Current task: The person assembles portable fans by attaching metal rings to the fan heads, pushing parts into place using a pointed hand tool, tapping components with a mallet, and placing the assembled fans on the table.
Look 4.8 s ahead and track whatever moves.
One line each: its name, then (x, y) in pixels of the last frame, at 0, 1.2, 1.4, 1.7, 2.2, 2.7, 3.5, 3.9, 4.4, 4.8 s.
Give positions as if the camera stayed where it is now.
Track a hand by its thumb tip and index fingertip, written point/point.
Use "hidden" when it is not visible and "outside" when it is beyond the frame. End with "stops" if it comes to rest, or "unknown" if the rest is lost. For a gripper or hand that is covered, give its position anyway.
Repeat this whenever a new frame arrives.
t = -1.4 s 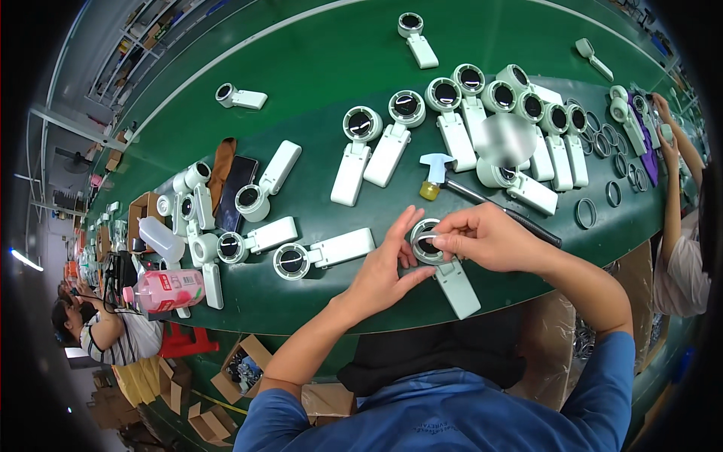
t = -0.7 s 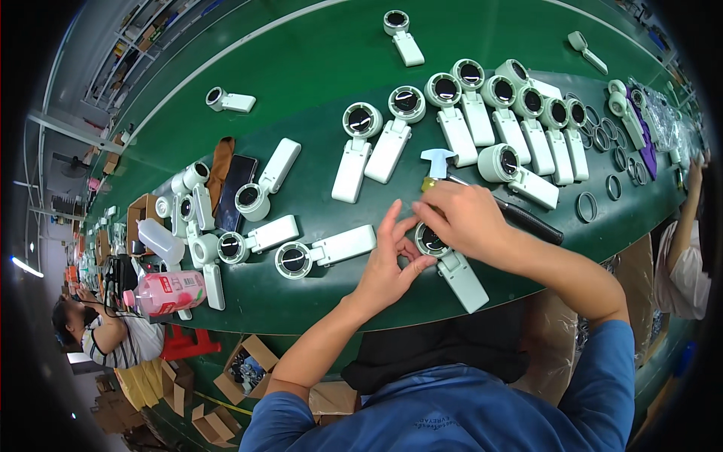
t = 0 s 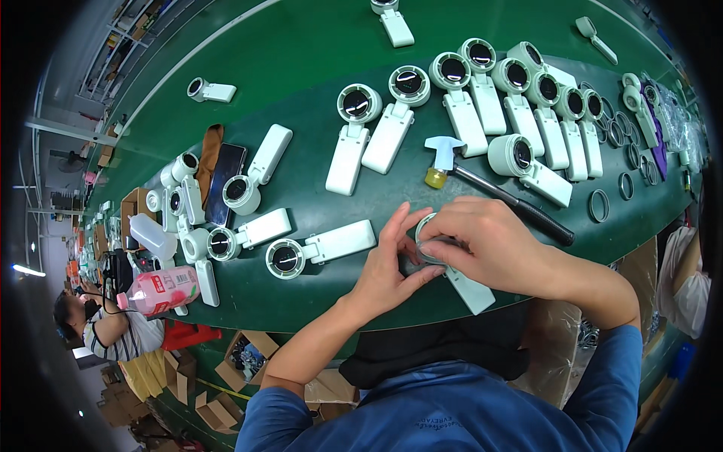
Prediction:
mint handheld fan: (456, 270) (463, 270) (465, 263) (464, 259) (464, 259) (428, 272) (267, 65) (209, 54) stops
mint handheld fan: (595, 40) (595, 40) (595, 40) (595, 40) (595, 40) (595, 40) (595, 40) (595, 40) (526, 8) (617, 48)
metal ring: (433, 237) (444, 245) (446, 237) (449, 230) (449, 232) (425, 240) (249, 56) (188, 51) stops
left hand: (439, 270)/(406, 202) (444, 270)/(411, 198) (446, 260)/(414, 191) (450, 258)/(423, 195) (467, 244)/(439, 207) (443, 268)/(440, 205) (334, 53)/(297, 29) (177, 55)/(191, 18) unknown
right hand: (433, 248)/(430, 238) (409, 199)/(405, 193) (409, 192)/(403, 189) (439, 164)/(428, 167) unknown

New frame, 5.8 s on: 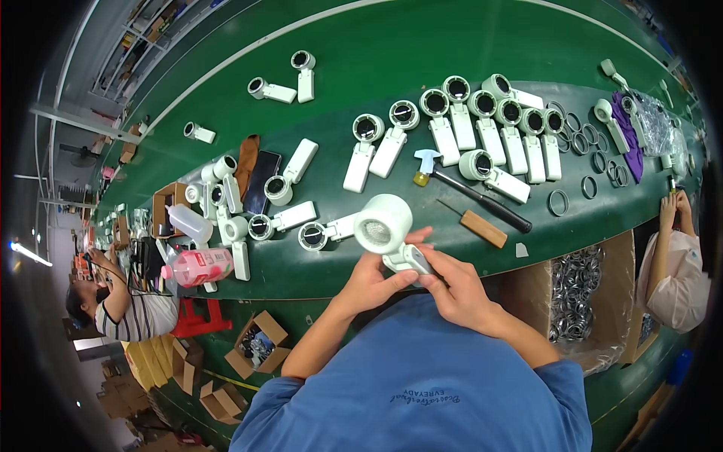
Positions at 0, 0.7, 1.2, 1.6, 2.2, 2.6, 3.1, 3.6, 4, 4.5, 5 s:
mint handheld fan: (399, 246) (386, 231) (367, 231) (367, 231) (382, 247) (376, 276) (398, 218) (431, 248) stops
wooden-handled awl: (479, 226) (474, 222) (444, 256) (446, 256) (443, 273) (456, 296) (485, 225) stops
metal ring: (558, 202) (558, 202) (558, 202) (558, 202) (558, 202) (558, 202) (558, 202) (558, 202) (528, 196) (420, 244) (427, 238)
left hand: (417, 275)/(418, 231) (408, 239)/(413, 217) (397, 242)/(401, 221) (399, 246)/(403, 233) (402, 265)/(403, 261) (406, 278)/(408, 266) (414, 220)/(402, 200) (426, 232)/(420, 207) (419, 229)/(414, 211) (416, 251)/(416, 240) (424, 263)/(407, 208)
right hand: (423, 277)/(416, 250) (484, 235)/(495, 210) (464, 277)/(453, 248) (466, 277)/(454, 250) (449, 289)/(449, 268) (455, 280)/(451, 271) (416, 260)/(422, 223) (490, 241)/(494, 226) (533, 209)/(534, 204) (436, 246)/(432, 235) (438, 244)/(438, 238)

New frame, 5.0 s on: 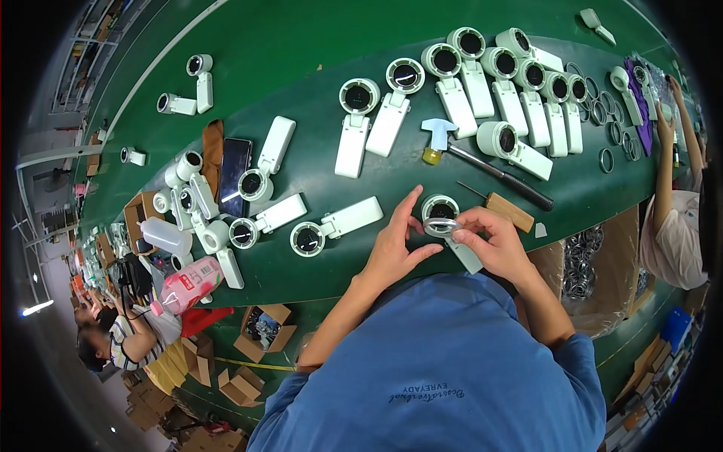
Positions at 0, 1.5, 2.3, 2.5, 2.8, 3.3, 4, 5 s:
mint handheld fan: (451, 235) (454, 234) (457, 240) (457, 244) (460, 235) (458, 246) (309, 22) (242, 71)
metal ring: (443, 227) (442, 214) (438, 213) (440, 211) (440, 206) (443, 215) (278, 27) (214, 82)
left hand: (439, 252)/(415, 190) (440, 240)/(411, 183) (440, 233)/(400, 176) (446, 228)/(401, 173) (463, 204)/(406, 155) (460, 218)/(428, 172) (292, 15)/(282, 28) (164, 337)/(167, 320)
right hand: (456, 234)/(455, 225) (459, 208)/(462, 191) (403, 173)/(401, 175) (404, 163)/(401, 164) (434, 133)/(439, 137) (435, 163)/(436, 167) (520, 210)/(528, 198) (519, 201)/(528, 186)

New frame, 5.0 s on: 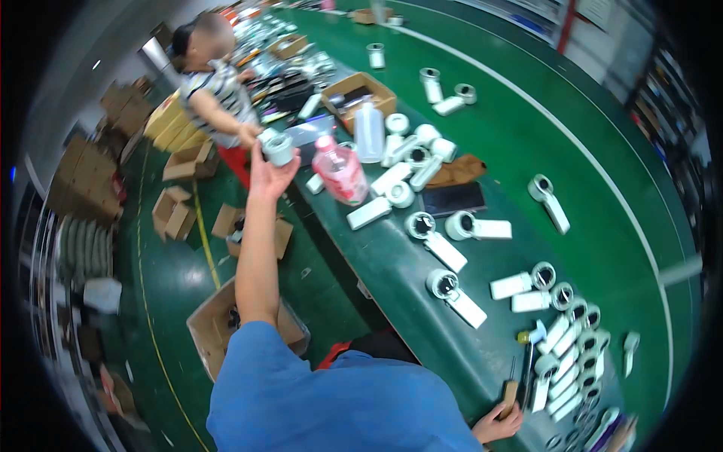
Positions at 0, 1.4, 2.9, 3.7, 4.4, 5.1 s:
mint handheld fan: (478, 227) (473, 222) (506, 378) (491, 378) stops
metal ring: (558, 438) (558, 438) (558, 438) (555, 438) (499, 404) (498, 361)
left hand: (256, 142)/(275, 144) (453, 232)/(465, 206) (511, 356)/(509, 351) (490, 365)/(519, 338) (480, 391)/(488, 388) (478, 373)/(517, 335)
right hand: (506, 404)/(519, 403) outside (490, 409)/(502, 394) (550, 439)/(552, 439) (515, 421)/(506, 414) (504, 371)/(503, 363)

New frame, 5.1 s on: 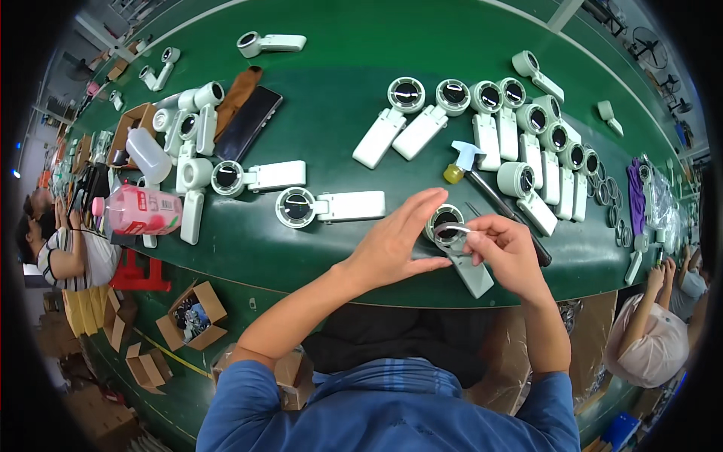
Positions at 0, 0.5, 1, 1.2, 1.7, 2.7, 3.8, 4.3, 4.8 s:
mint handheld fan: (460, 252) (460, 252) (459, 266) (459, 268) (465, 268) (471, 277) (462, 239) (427, 51) (346, 31)
metal ring: (453, 233) (448, 232) (449, 241) (446, 238) (455, 232) hidden (461, 227) (418, 28) (340, 15)
left hand: (445, 264)/(442, 186) (444, 264)/(438, 190) (445, 270)/(429, 192) (437, 264)/(423, 184) (457, 246)/(452, 174) (388, 233)/(377, 186) (559, 324)/(566, 295) (255, 249)/(234, 230) (269, 250)/(236, 227)
right hand: (471, 237)/(463, 229) (460, 238)/(456, 230) (444, 196)/(437, 190) (432, 195)/(428, 197) (444, 185)/(440, 192) (420, 204)/(424, 196) (474, 303)/(486, 272) (442, 79)/(451, 52) (337, 53)/(356, 26)

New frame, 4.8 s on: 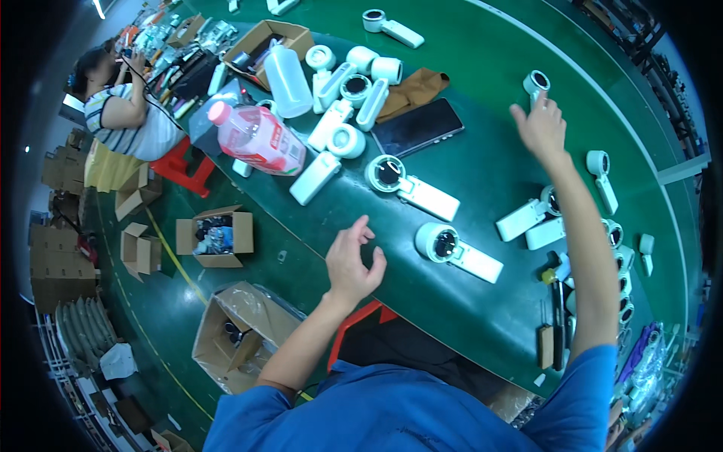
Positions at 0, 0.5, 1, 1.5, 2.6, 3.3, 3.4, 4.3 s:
mint handheld fan: (412, 188) (419, 186) (451, 370) (493, 343) (506, 345) (512, 339) (516, 343) (533, 357)
metal ring: hidden hidden hidden hidden (621, 346) (626, 327) (625, 331) (566, 335)
bunch of metal rings: hidden hidden (619, 406) (619, 406) (606, 373) (587, 364) stops
left hand: (377, 248)/(362, 214) (408, 174)/(384, 144) (436, 378)/(410, 384) (480, 354)/(514, 285) (508, 331)/(527, 304) (512, 325)/(537, 291) (516, 325)/(539, 293) (540, 340)/(545, 327)
right hand: (516, 108)/(541, 94) (464, 292)/(483, 255) (472, 359)/(493, 347) (469, 368)/(480, 335) (603, 357)/(610, 360) (619, 338)/(623, 331) (620, 341)/(624, 334) (574, 356)/(575, 341)

